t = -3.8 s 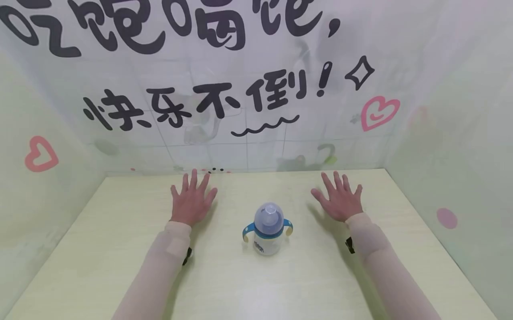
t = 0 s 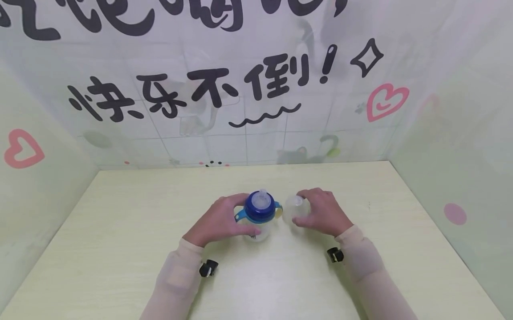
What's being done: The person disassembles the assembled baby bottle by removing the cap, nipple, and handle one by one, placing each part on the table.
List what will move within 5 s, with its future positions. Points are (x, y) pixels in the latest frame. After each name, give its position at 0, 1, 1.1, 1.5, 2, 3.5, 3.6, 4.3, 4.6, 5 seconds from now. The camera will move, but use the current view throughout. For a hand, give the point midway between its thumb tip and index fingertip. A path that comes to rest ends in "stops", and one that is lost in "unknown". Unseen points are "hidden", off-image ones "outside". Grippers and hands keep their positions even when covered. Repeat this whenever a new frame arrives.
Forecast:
clear dome bottle cap: (297, 207) (296, 218) (296, 218) (294, 217) hidden hidden hidden hidden hidden hidden
right hand: (289, 208) (289, 218) (289, 217) (278, 203) (261, 209) (260, 200) (260, 202) (257, 209) stops

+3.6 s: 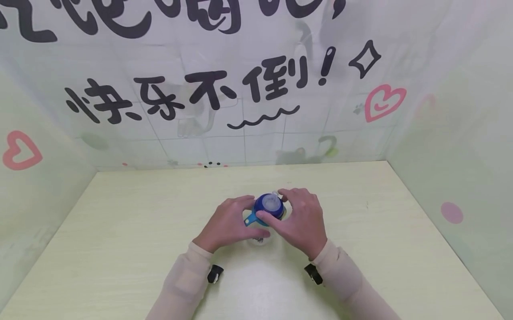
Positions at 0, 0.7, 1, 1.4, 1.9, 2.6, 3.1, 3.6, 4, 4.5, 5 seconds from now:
nipple with dark blue collar and straw: (269, 206) (268, 210) (267, 213) (267, 213) (268, 214) (267, 209) (267, 209) (268, 209) (269, 205) (269, 194) (276, 181)
clear baby bottle body: (262, 232) (259, 235) (259, 236) (259, 237) (259, 236) (258, 233) (259, 233) (258, 232) (257, 230) (256, 226) (257, 222)
right hand: (261, 204) (258, 212) (256, 212) (257, 212) (258, 212) (257, 212) (257, 211) (257, 210) (258, 205) (260, 194) (267, 181)

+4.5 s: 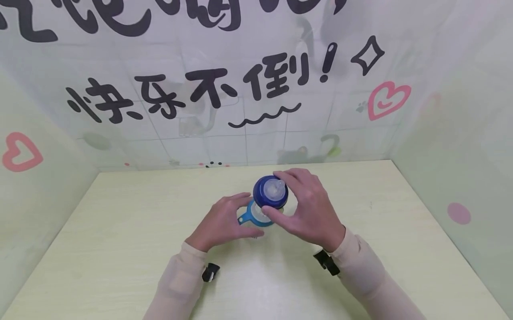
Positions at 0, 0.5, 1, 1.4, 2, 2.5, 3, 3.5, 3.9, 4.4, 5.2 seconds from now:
nipple with dark blue collar and straw: (271, 192) (274, 178) (280, 174) (280, 185) (278, 189) (281, 190) (283, 189) (281, 192) (287, 192) stops
light blue handle ring: (261, 213) (262, 211) (258, 208) (253, 205) stops
clear baby bottle body: (258, 225) (259, 221) (257, 219) (252, 216) stops
left hand: (256, 217) (253, 217) (248, 212) (243, 209) stops
right hand: (262, 192) (269, 178) (277, 173) (276, 182) (273, 187) (275, 188) (276, 187) (275, 192) (281, 193) (285, 196) (286, 180)

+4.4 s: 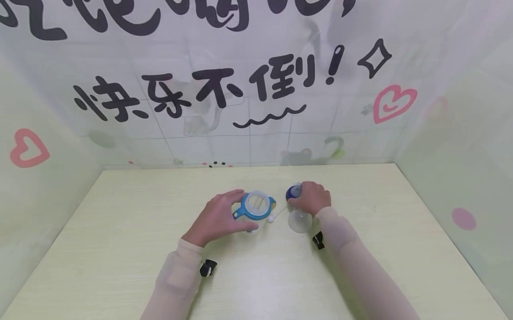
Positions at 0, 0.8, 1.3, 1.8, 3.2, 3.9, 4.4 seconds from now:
light blue handle ring: (256, 206) (255, 205) (255, 205) (256, 206) (258, 205) (262, 185) (263, 174)
right hand: (288, 197) (290, 181) (269, 192) (262, 201) (265, 200) (271, 183) (271, 174)

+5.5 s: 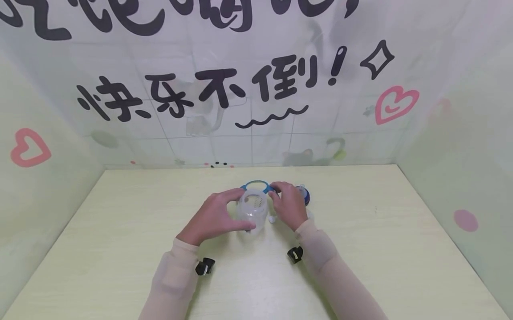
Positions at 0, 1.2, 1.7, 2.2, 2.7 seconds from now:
clear baby bottle body: (252, 212) (253, 211) (253, 210) (260, 216) (260, 222)
left hand: (246, 212) (248, 213) (248, 211) (255, 216) (255, 223)
right hand: (262, 189) (264, 195) (258, 187) (259, 210) (257, 217)

